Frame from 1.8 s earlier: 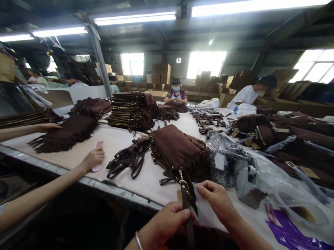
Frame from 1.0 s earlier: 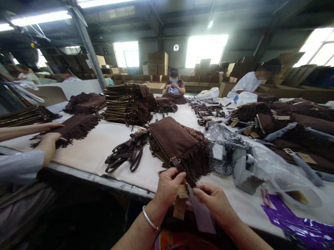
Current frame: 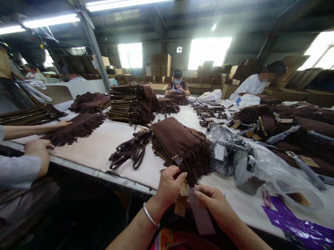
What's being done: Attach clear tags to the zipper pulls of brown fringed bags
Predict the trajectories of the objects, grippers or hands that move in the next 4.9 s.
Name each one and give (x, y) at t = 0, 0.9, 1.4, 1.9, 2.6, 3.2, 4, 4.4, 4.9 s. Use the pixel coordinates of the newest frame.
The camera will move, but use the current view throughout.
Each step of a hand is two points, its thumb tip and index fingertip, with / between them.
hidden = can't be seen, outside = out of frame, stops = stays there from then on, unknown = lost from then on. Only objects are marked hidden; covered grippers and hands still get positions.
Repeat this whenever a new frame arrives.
clear plastic sleeve: (201, 210) (196, 217) (199, 217) (200, 219) (195, 214) (197, 219) (205, 215) (207, 221) (204, 220)
left hand: (186, 174)/(186, 177) (187, 188)/(187, 190) (188, 197)/(190, 196) (188, 201)/(189, 201) (181, 195)/(184, 198) (187, 189)/(187, 191) (198, 189)/(195, 187) (190, 181)/(188, 182) (188, 175)/(187, 179)
right hand: (194, 192)/(189, 192) (189, 185)/(194, 198) (190, 183)/(197, 198) (189, 183)/(195, 197) (197, 183)/(196, 190) (191, 195)/(191, 202) (196, 189)/(198, 176) (198, 194)/(199, 202) (196, 194)/(195, 201)

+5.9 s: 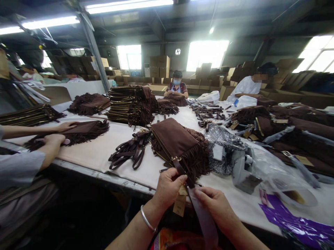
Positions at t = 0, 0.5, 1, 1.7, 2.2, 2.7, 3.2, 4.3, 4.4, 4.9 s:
clear plastic sleeve: (205, 217) (203, 216) (208, 210) (194, 202) (185, 200) (191, 203) (184, 187) (167, 194) (167, 194) (170, 189)
left hand: (187, 176)/(187, 179) (191, 179)/(191, 181) (182, 156)/(184, 159) (179, 160)/(178, 164) (174, 162)/(174, 163) (173, 162)/(173, 162) (174, 163)/(173, 165) (170, 172)/(174, 181) (169, 171)/(173, 180) (172, 177)/(173, 183)
right hand: (195, 191)/(192, 197) (191, 189)/(190, 192) (201, 198)/(198, 202) (184, 174)/(184, 180) (179, 166)/(177, 173) (182, 189)/(183, 195) (177, 175)/(175, 177) (176, 173)/(173, 176) (176, 173)/(176, 176) (176, 174)/(177, 178)

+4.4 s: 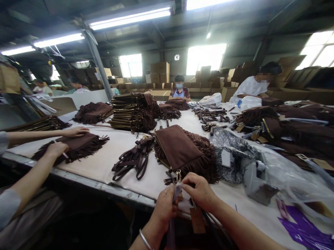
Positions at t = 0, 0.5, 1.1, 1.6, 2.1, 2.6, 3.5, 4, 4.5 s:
brown fringed bag with strap: (179, 149) (178, 149) (179, 152) (178, 153) (178, 153) (178, 154) (178, 155) stops
clear plastic sleeve: (174, 208) (176, 203) (185, 216) (183, 224) (182, 225) (181, 223) (182, 224) (180, 225) (188, 247)
left hand: (174, 182)/(180, 192) (178, 189)/(180, 195) (185, 199)/(185, 205) (183, 193)/(186, 201) (185, 195)/(187, 203) (183, 197)/(185, 202) (184, 198)/(187, 202) (183, 196)/(183, 197) (184, 197)/(190, 203)
right hand: (183, 184)/(182, 188) (183, 185)/(183, 189) (189, 173)/(190, 179) (181, 181)/(180, 185) (184, 191)/(186, 197) (185, 185)/(182, 188) (186, 185)/(187, 191) (184, 218)/(189, 233) outside

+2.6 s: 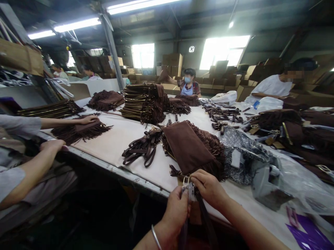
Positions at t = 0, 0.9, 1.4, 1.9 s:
clear plastic sleeve: (186, 212) (187, 213) (185, 213) (192, 234)
right hand: (193, 178)/(189, 181) (193, 178)/(194, 184) (190, 207)/(194, 222) (186, 244)/outside

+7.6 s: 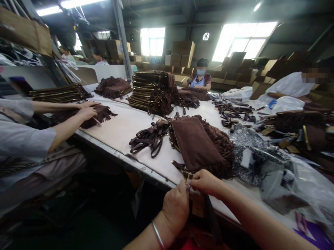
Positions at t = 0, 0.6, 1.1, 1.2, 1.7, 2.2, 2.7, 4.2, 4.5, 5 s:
clear plastic sleeve: (187, 194) (191, 191) (190, 197) (190, 197) (191, 197) (189, 204) (188, 208) (198, 216) (196, 215) (194, 218)
left hand: (185, 191)/(187, 186) (191, 189)/(197, 189) (194, 188)/(197, 189) (194, 188)/(197, 189) (193, 189)/(198, 187) (193, 188)/(196, 191) (194, 188)/(197, 193) (198, 186)/(196, 192) (196, 184)/(195, 190) (193, 187)/(195, 191)
right hand: (187, 182)/(194, 190) (198, 186)/(198, 194) (198, 185)/(193, 189) (198, 186)/(194, 190) (196, 189)/(196, 191) (197, 186)/(192, 186) (196, 184)/(193, 187) (202, 189)/(198, 190) (199, 180)/(196, 176) (198, 180)/(197, 184)

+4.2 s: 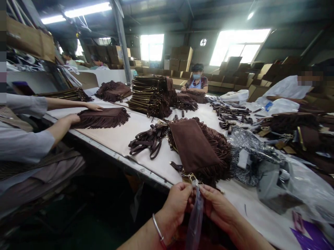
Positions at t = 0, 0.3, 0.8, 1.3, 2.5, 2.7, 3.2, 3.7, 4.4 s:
clear plastic sleeve: (196, 215) (194, 214) (191, 217) (200, 217) (202, 217) (202, 218) (204, 219) (197, 211) (197, 208)
left hand: (196, 186)/(194, 192) (194, 184)/(193, 190) (191, 187)/(193, 191) (194, 187)/(196, 194) (192, 190)/(198, 191) (189, 185)/(194, 185) (200, 178)/(199, 181) (188, 176)/(188, 184) (179, 174)/(180, 174)
right hand: (199, 189)/(196, 190) (196, 180)/(193, 176) (196, 180)/(195, 184) (198, 185)/(197, 189) (196, 196)/(200, 205) (195, 195)/(198, 203) (197, 197)/(198, 206) (205, 193)/(201, 199) (200, 213)/(195, 194)

